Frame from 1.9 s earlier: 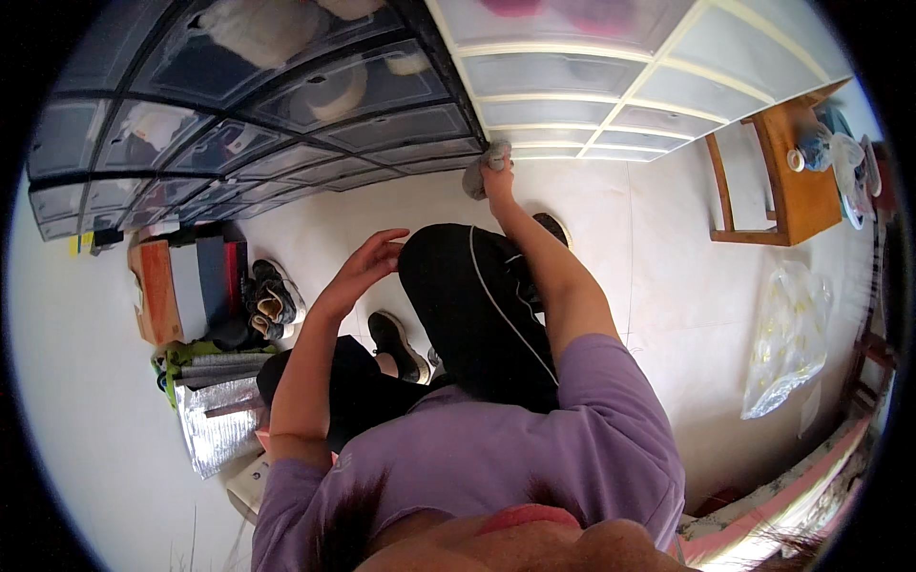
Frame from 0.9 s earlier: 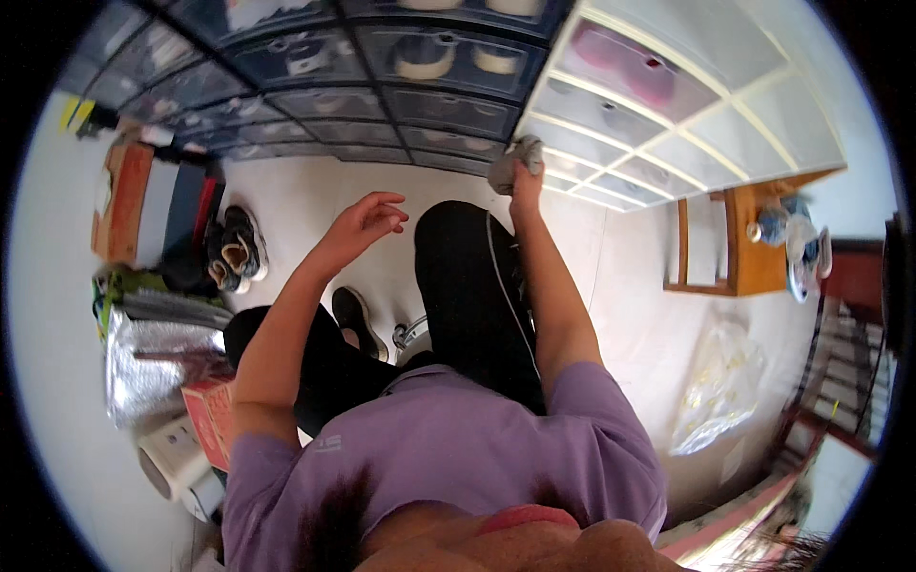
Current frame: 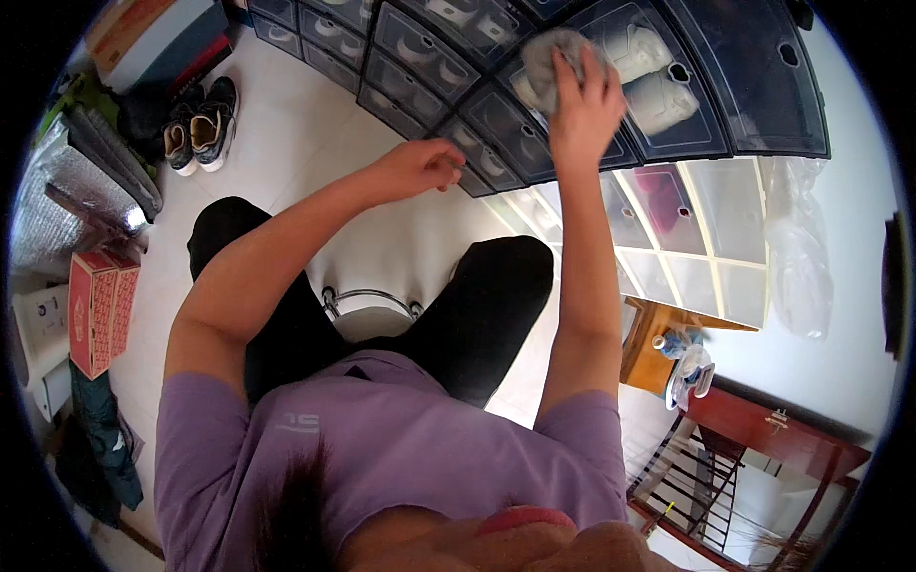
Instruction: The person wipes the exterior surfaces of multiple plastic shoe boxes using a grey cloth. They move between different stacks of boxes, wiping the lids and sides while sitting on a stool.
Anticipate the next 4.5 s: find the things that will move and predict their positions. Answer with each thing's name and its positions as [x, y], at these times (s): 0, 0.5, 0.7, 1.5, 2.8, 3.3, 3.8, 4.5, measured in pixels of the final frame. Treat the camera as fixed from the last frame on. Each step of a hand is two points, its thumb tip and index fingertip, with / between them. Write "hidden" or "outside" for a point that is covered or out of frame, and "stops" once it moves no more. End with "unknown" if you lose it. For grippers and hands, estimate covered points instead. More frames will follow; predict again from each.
grey cloth: [555, 66] [593, 183] [621, 160] [502, 106] [516, 167] [505, 156] [502, 144] [477, 152]
left hand: [456, 177]/[459, 167] [465, 193]/[470, 178] [457, 188]/[463, 174] [472, 213]/[474, 196] [439, 43]/[436, 40] [430, 46]/[431, 49] stops
right hand: [574, 95]/[557, 52] [603, 207]/[595, 179] [626, 191]/[626, 155] [509, 123]/[497, 101] [521, 184]/[523, 161] [508, 173]/[512, 145] [506, 166]/[511, 135] [487, 174]/[488, 142]

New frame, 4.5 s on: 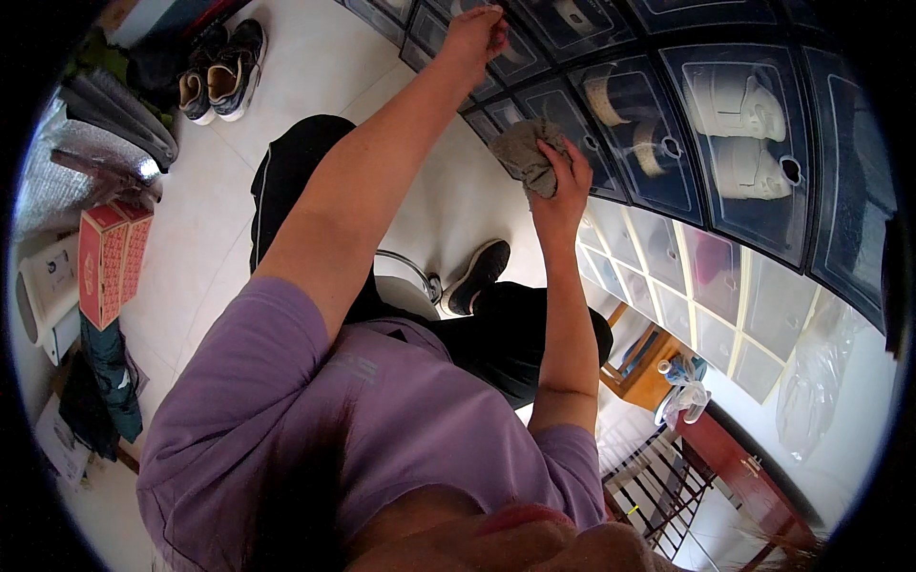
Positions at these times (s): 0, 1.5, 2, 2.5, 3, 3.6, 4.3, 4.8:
grey cloth: [527, 153] [500, 105] [561, 206] [488, 131] [505, 153] [505, 176] [469, 147] [521, 152]
left hand: [492, 14]/[494, 19] outside outside outside outside outside outside outside
right hand: [533, 178]/[542, 146] [500, 104]/[529, 109] [576, 195]/[576, 195] [515, 131]/[517, 126] [498, 167]/[520, 149] [530, 170]/[518, 172] [506, 143]/[499, 134] [539, 156]/[531, 143]

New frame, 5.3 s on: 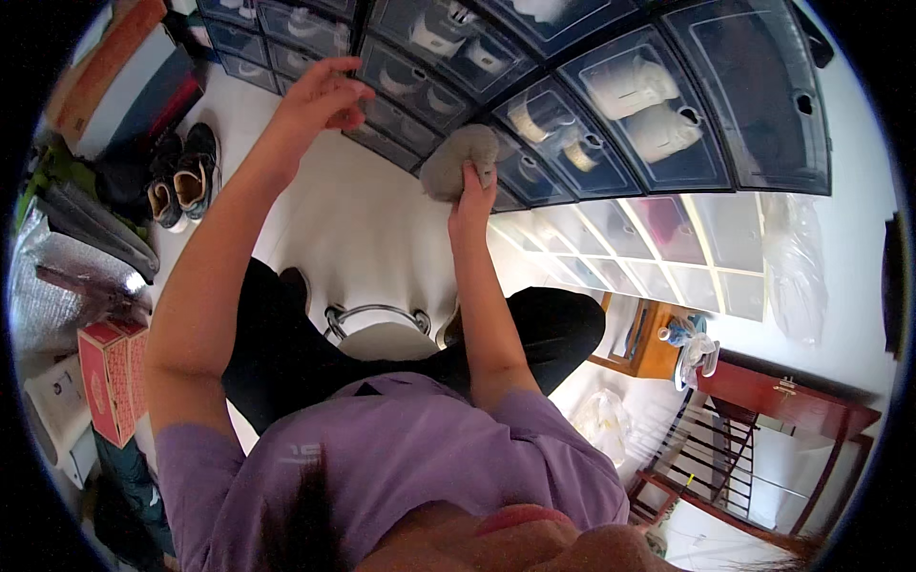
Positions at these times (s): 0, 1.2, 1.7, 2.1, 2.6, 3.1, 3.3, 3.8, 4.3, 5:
grey cloth: [458, 160] outside outside hidden outside outside outside [479, 11] [467, 58] [476, 88]
left hand: [358, 83]/[361, 62] [406, 98]/[406, 75] [414, 99]/[413, 79] [430, 107]/[430, 83] [416, 103]/[417, 82] [403, 102]/[405, 82] [416, 99]/[412, 79] [434, 115]/[432, 90] [400, 79]/[380, 57] [398, 65]/[379, 51]
right hand: [472, 166]/[484, 156] outside outside unknown

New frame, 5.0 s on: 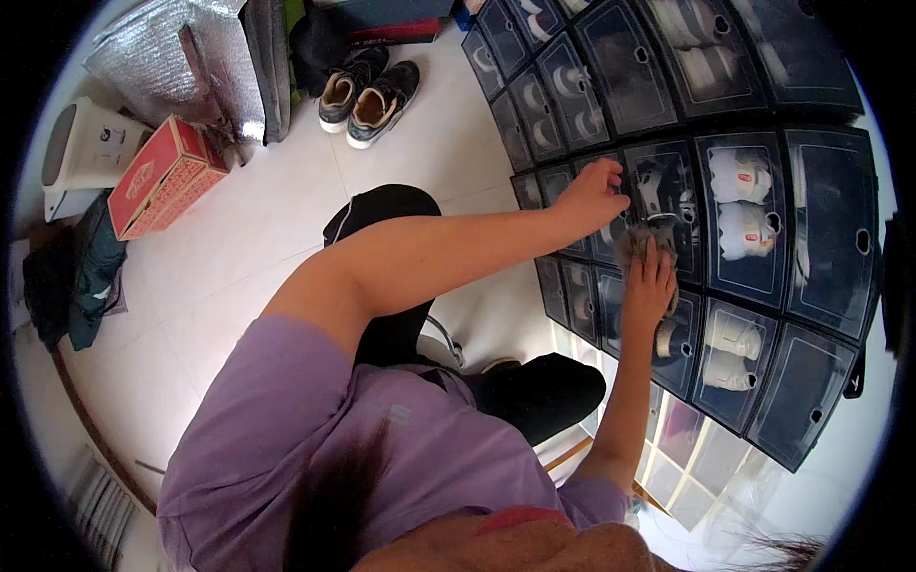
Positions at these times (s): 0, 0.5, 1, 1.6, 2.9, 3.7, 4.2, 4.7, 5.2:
grey cloth: [644, 247] [621, 167] [641, 291] [649, 262] [578, 210] [579, 230] [577, 261] [572, 260] [570, 260]
left hand: [622, 199]/[613, 171] [617, 238]/[618, 208] [607, 172]/[602, 148] [568, 156]/[559, 130] [524, 222]/[538, 195] [578, 97]/[576, 89] [577, 84]/[575, 90] [575, 80]/[570, 85] [583, 87]/[577, 89]
right hand: [634, 259]/[637, 247] [610, 176]/[618, 161] [637, 307]/[645, 291] [645, 290]/[652, 273] [574, 217]/[570, 204] [569, 238]/[568, 225] [572, 267]/[572, 255] stops

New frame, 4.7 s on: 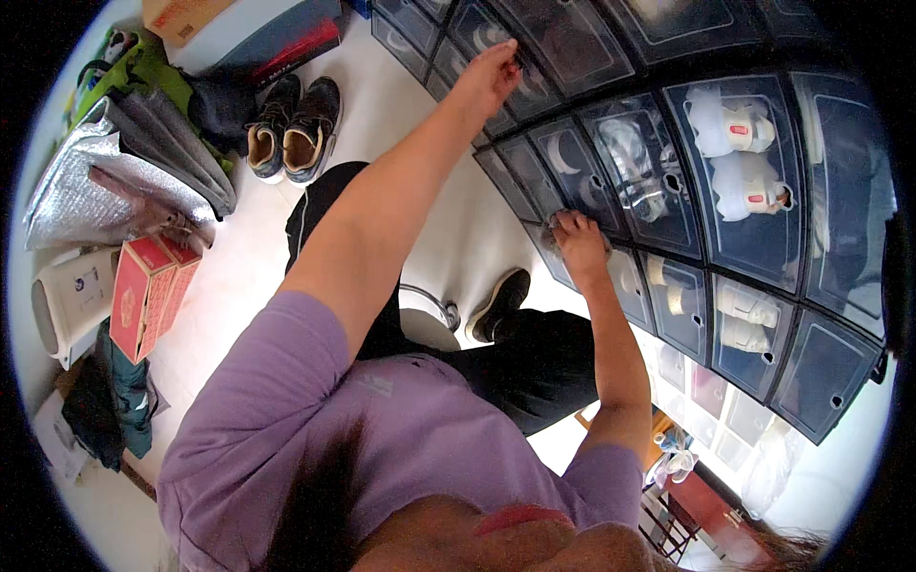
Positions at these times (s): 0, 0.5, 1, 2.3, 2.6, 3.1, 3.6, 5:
grey cloth: [564, 233] [562, 233] [559, 232] [566, 221] [533, 229] [504, 197] [531, 232] [505, 203]
left hand: [508, 40]/[505, 47] [520, 45]/[515, 47] [515, 47]/[514, 47] [433, 21]/[435, 19] [430, 21]/[433, 17] [432, 26]/[437, 21] [421, 18]/[427, 12] [437, 22]/[441, 19]
right hand: [561, 241]/[559, 231] [563, 239]/[561, 231] [560, 239]/[557, 230] [552, 232]/[550, 222] [527, 227]/[539, 216] [511, 180]/[513, 179] [536, 211]/[523, 209] [523, 195]/[515, 194]

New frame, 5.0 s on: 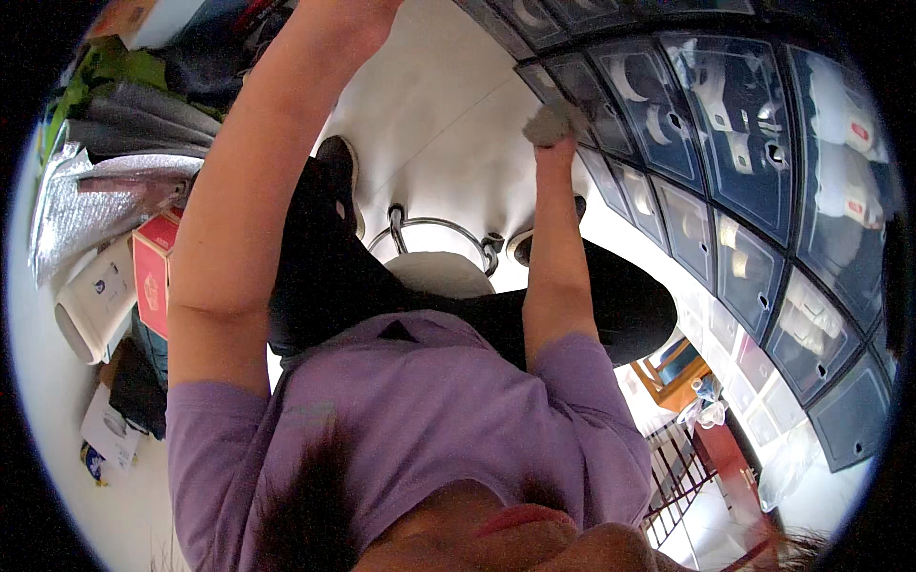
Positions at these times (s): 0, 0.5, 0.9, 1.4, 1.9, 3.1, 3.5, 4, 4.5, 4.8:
grey cloth: [552, 123] [556, 92] [526, 111] [555, 95] [558, 115] hidden hidden hidden hidden hidden
right hand: [572, 115]/[563, 113] [558, 91]/[546, 80] [574, 113]/[565, 103] [571, 95]/[560, 85] [585, 112]/[583, 95] unknown

